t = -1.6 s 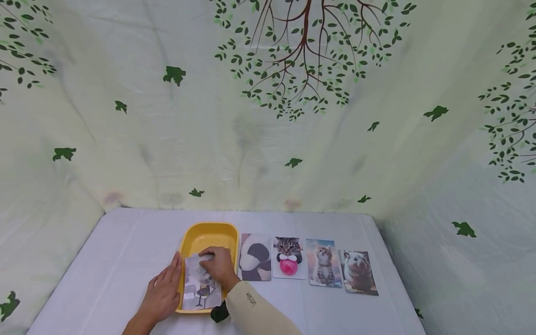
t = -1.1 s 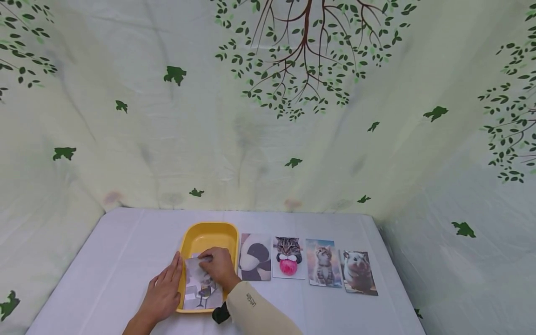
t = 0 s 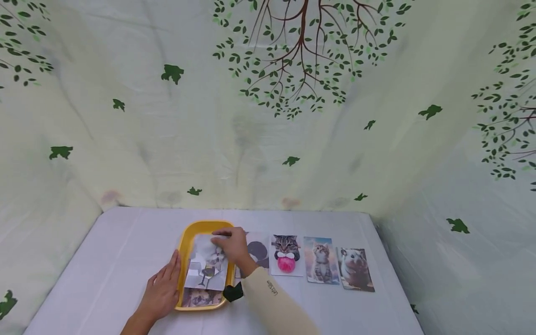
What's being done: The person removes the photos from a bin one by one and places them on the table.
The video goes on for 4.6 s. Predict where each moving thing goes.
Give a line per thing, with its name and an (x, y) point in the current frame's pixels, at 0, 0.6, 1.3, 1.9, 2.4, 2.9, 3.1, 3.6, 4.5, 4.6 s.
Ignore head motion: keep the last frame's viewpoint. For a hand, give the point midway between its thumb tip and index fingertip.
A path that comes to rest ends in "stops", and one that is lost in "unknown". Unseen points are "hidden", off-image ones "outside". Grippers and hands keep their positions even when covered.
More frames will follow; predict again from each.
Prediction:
pale photo of a kitten with a wine glass: (208, 263) (257, 264) (254, 311) (251, 314) (251, 314) (255, 310) stops
mauve photo of a puppy: (202, 297) (202, 297) (202, 297) (202, 297) (202, 297) (202, 297) (202, 297) (201, 281) stops
right hand: (204, 236) (254, 234) (247, 278) (243, 281) (242, 283) (229, 253) (211, 252) (192, 257) stops

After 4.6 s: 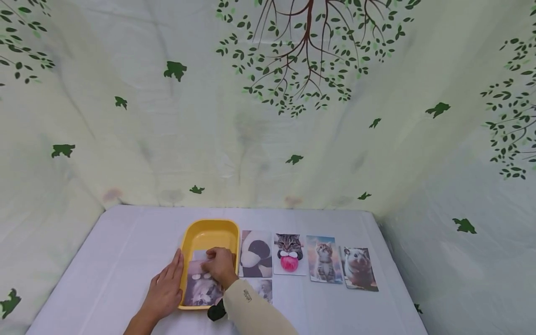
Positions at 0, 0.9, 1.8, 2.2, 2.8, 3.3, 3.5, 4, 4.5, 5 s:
mauve photo of a puppy: (204, 283) (203, 279) (243, 259) (275, 276) (299, 305) (296, 311) (296, 312) (297, 312) (298, 303) (298, 303)
right hand: (197, 260) (193, 255) (239, 233) (268, 249) (288, 276) (284, 282) (283, 282) (283, 281) (256, 262) (207, 254)

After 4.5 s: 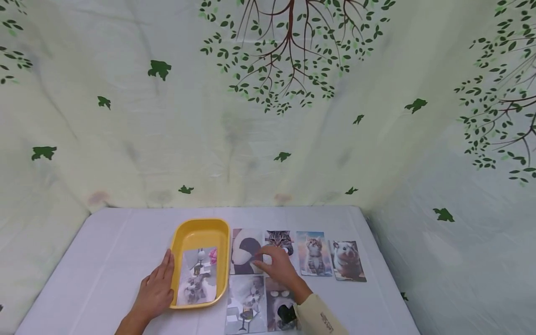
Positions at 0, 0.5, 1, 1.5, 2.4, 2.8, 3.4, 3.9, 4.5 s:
pale kitten photo with a pink corner: (198, 276) (198, 276) (197, 278) (196, 278) (193, 277) (193, 277) (193, 274) (203, 257) (252, 253)
right hand: (246, 259) (197, 254) (190, 244) (192, 247) (185, 253) (184, 252) (185, 247) (201, 230) (248, 226)

